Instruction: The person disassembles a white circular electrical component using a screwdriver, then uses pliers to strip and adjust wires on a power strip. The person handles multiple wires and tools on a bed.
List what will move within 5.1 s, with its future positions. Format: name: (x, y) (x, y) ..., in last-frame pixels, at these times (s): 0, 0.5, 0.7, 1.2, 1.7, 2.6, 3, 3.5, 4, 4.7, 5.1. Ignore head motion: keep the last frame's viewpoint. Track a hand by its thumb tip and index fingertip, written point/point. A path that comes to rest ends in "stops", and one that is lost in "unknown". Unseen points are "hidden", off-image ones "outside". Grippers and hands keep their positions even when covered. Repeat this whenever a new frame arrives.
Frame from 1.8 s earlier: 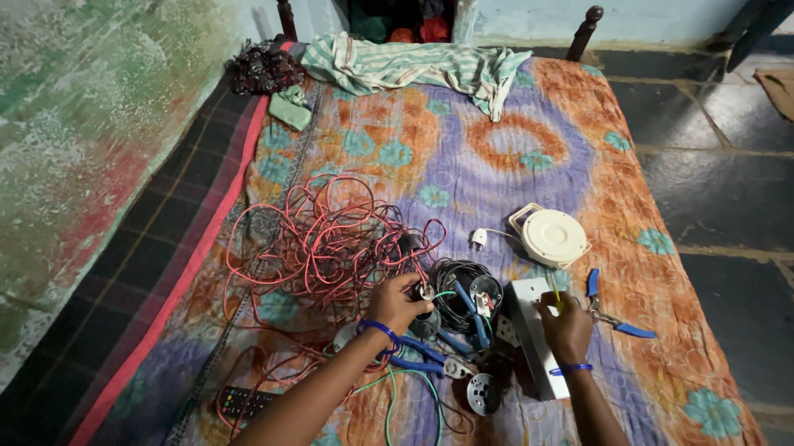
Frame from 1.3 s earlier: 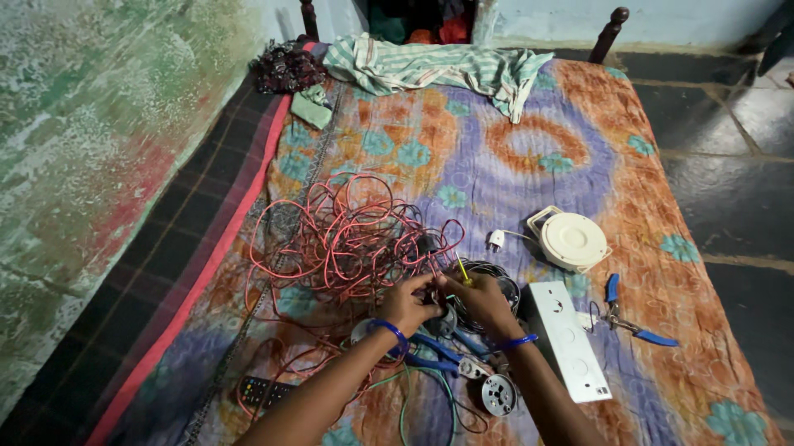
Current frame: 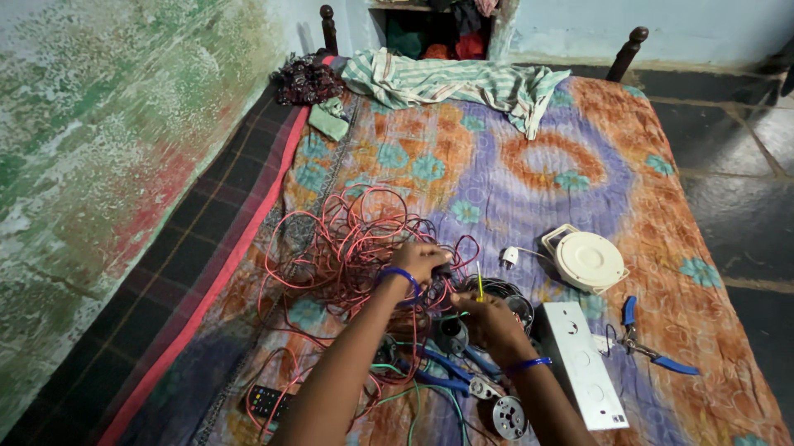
yellow screwdriver: (480, 286) (495, 265) (457, 245) (489, 228) (640, 218) (698, 381) (694, 396) (647, 398) (632, 381) (657, 385) (671, 370)
black socket connector: (442, 268) (443, 292) (443, 296) (450, 310) (595, 264) (650, 391) (576, 357) (601, 385) (601, 391) (610, 397) (610, 397)
black plug connector: hidden hidden hidden hidden (623, 258) (680, 383) (677, 398) (641, 405) hidden hidden (646, 409)
left hand: (448, 257)/(445, 258) (446, 272)/(448, 275) (451, 277)/(451, 281) (459, 289)/(462, 293) (612, 226)/(603, 243) (648, 408)/(646, 379) (581, 373)/(579, 344) (604, 403)/(596, 371) (602, 404)/(592, 379) (594, 402)/(581, 361) (485, 311)/(479, 300)
right hand: (456, 298)/(458, 307) (478, 270)/(467, 285) (448, 252)/(440, 271) (478, 243)/(465, 244) (619, 245)/(613, 259) (669, 392)/(668, 375) (666, 412)/(668, 395) (635, 417)/(637, 391) (611, 393)/(609, 385) (630, 382)/(626, 384) (643, 369)/(640, 372)

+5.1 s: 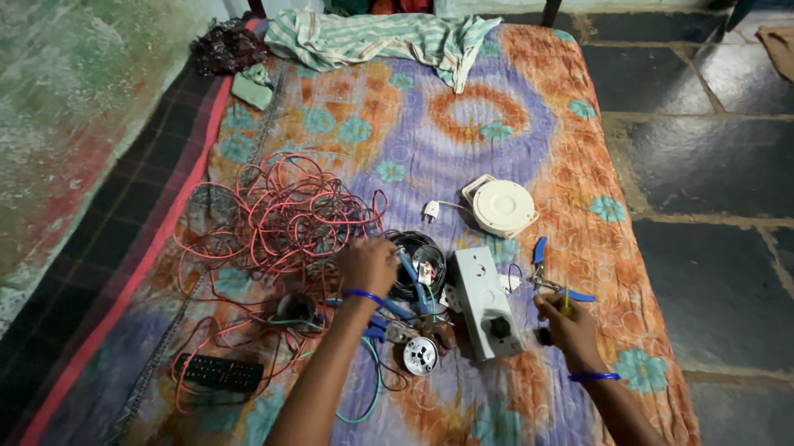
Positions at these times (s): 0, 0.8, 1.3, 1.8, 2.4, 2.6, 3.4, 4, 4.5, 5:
yellow screwdriver: (566, 299) (553, 305) (526, 295) (536, 292) (532, 300) (535, 304) (535, 282) (533, 291) (549, 275) (550, 279)
small white switch: (426, 273) (429, 271) (473, 292) (491, 290) (496, 292) (498, 293) (498, 297) (495, 285) (499, 287) (493, 280)
short red wire: (428, 271) (455, 281) (478, 290) (500, 289) (504, 299) (506, 299) (505, 299) (502, 286) stops
left hand: (397, 262)/(391, 253) (428, 274)/(421, 269) (473, 299)/(466, 295) (486, 300)/(478, 271) (500, 299)/(495, 277) (500, 298)/(496, 276) (498, 301)/(493, 295) (496, 292)/(489, 285) (499, 287)/(495, 281) (502, 297)/(503, 266)
right hand: (541, 300)/(541, 304) (530, 310)/(529, 314) (499, 298)/(498, 282) (506, 293)/(506, 287) (516, 296)/(522, 288) (519, 298)/(525, 288) (510, 294)/(510, 292) (515, 292)/(517, 283) (514, 283)/(509, 281) (515, 286)/(510, 281)

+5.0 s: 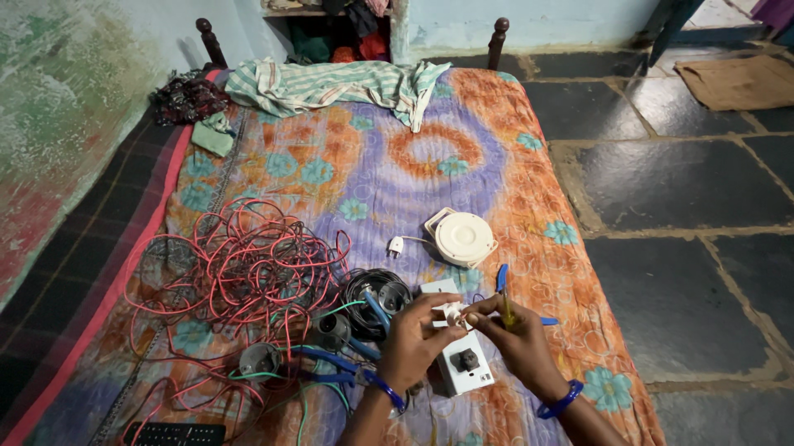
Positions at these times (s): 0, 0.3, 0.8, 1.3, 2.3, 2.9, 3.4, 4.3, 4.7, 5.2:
yellow screwdriver: (506, 308) (511, 308) (520, 313) (483, 338) (497, 314) (519, 327) (505, 323) (508, 367) (492, 404) (492, 404)
small white switch: (452, 315) (450, 322) (451, 316) (447, 315) (431, 331) hidden hidden (426, 376) stops
short red wire: (463, 320) (469, 317) (472, 317) (458, 324) hidden (482, 329) (468, 327) hidden hidden (474, 323)
left hand: (461, 331)/(460, 300) (463, 332)/(465, 314) (452, 312)/(448, 293) (448, 310)/(448, 292) (434, 331)/(432, 316) (477, 331)/(473, 322) (465, 314)/(464, 320) (371, 283)/(381, 285) (441, 322)/(444, 326) (466, 325)/(471, 331)
right hand: (474, 319)/(470, 313) (483, 313)/(479, 315) (485, 313)/(489, 293) (472, 339)/(472, 325) (487, 323)/(492, 321) (487, 333)/(486, 336) (474, 335)/(474, 339) (508, 382)/(511, 370) (494, 339)/(490, 322) (483, 328)/(485, 320)

